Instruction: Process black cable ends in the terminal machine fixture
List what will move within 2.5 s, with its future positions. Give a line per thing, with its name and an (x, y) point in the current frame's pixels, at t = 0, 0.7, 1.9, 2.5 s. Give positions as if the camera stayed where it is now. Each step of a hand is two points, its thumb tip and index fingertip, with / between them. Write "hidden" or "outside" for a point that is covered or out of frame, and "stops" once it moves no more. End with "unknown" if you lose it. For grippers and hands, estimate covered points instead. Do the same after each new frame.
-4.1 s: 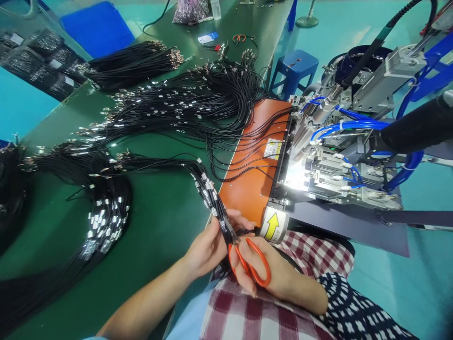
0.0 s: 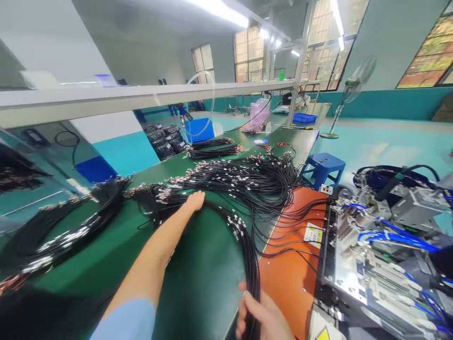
bundle of black cables with white tags: (243, 236) (239, 216) hidden (237, 216)
left hand: (208, 202)/(206, 197) (218, 176)/(215, 171) (293, 186)/(288, 180) (243, 188)/(242, 182)
right hand: (248, 291)/(240, 288) (234, 241)/(235, 247) unknown

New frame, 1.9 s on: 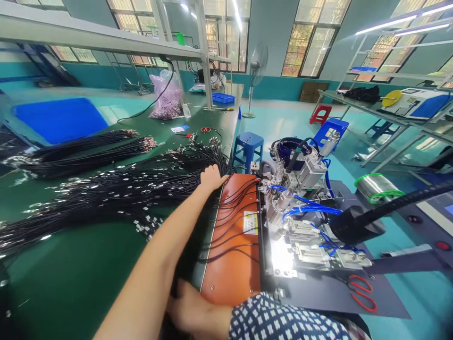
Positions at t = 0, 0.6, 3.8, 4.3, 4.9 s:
bundle of black cables with white tags: hidden (160, 243) (155, 261) (187, 252) (160, 275)
left hand: (224, 176)/(217, 170) (164, 198)/(161, 190) (230, 312)/(248, 278) (191, 240)/(188, 235) (203, 290)/(193, 296)

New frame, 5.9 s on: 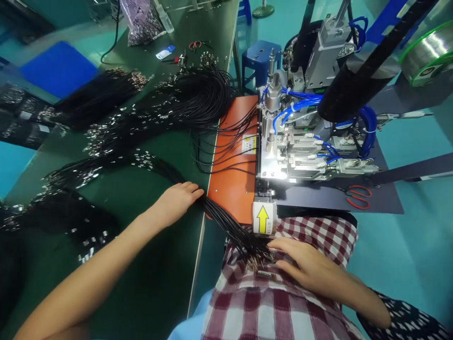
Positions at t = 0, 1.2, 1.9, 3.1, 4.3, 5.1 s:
single black cable: hidden (221, 202) (226, 194) (225, 198) stops
left hand: (191, 195)/(203, 197) (267, 214)/(267, 215) (273, 208)/(276, 212) (271, 210)/(273, 213) (270, 210)/(272, 211) (273, 208)/(270, 210)
right hand: (279, 261)/(268, 248) (282, 221)/(283, 212) (290, 200)/(285, 203) (280, 207)/(279, 212) (285, 208)/(281, 211) (272, 212)/(273, 219)

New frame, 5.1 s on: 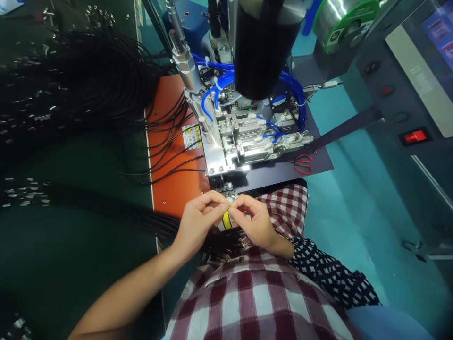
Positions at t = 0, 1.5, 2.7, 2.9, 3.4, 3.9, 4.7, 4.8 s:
single black cable: (166, 215) (165, 216) (167, 216) (167, 216) (168, 216) (168, 216) (165, 207) (165, 206)
left hand: (229, 205)/(226, 208) (229, 202)/(227, 205) (228, 203)/(226, 205) (228, 202)/(225, 204) (227, 202)/(226, 205) (229, 202)/(227, 207) (214, 193)/(219, 192) (212, 192)/(220, 190)
right hand: (228, 209)/(232, 215) (230, 202)/(233, 204) (230, 202)/(233, 204) (229, 202)/(232, 204) (230, 201)/(234, 205) (232, 201)/(232, 205) (234, 185)/(237, 189) (233, 184)/(235, 188)

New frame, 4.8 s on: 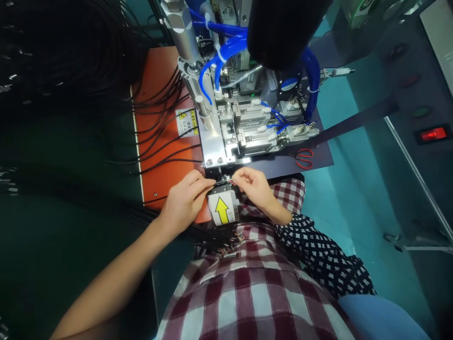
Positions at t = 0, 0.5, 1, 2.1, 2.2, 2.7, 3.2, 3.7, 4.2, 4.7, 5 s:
right hand: (231, 177)/(234, 182) (230, 175)/(233, 180) (230, 175)/(233, 180) (231, 175)/(233, 180) (230, 175)/(233, 180) (233, 176)/(234, 181) (236, 174)/(238, 179) (234, 181)/(233, 186) (232, 177)/(232, 175) (231, 174)/(231, 179) (226, 176)/(227, 177)

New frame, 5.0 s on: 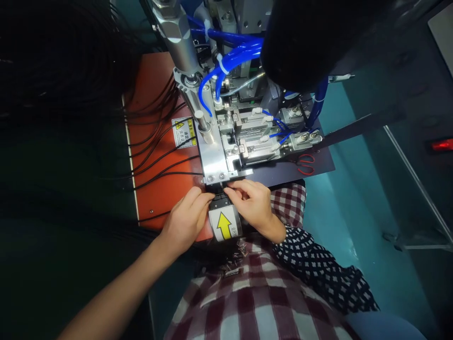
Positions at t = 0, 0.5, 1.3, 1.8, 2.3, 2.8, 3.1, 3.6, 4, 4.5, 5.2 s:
single black cable: (153, 216) (151, 219) (153, 219) (152, 218) (152, 220) (152, 221) (156, 221) (150, 221) (153, 203) (150, 180) (150, 180)
left hand: (208, 201)/(215, 198) (201, 204)/(211, 198) (200, 206)/(210, 198) (199, 205)/(210, 198) (201, 208)/(210, 196) (207, 211)/(216, 194) (222, 206)/(229, 193) (192, 226)/(191, 202) (194, 225)/(190, 202) (183, 204)/(183, 183) (137, 236)/(147, 226)
right hand: (227, 189)/(228, 189) (231, 188)/(232, 190) (237, 187)/(236, 192) (236, 185)/(235, 192) (232, 185)/(234, 192) (232, 187)/(234, 192) (232, 187)/(234, 192) (232, 187)/(234, 192) (247, 185)/(242, 189) (254, 190)/(252, 194) (260, 214)/(243, 208)

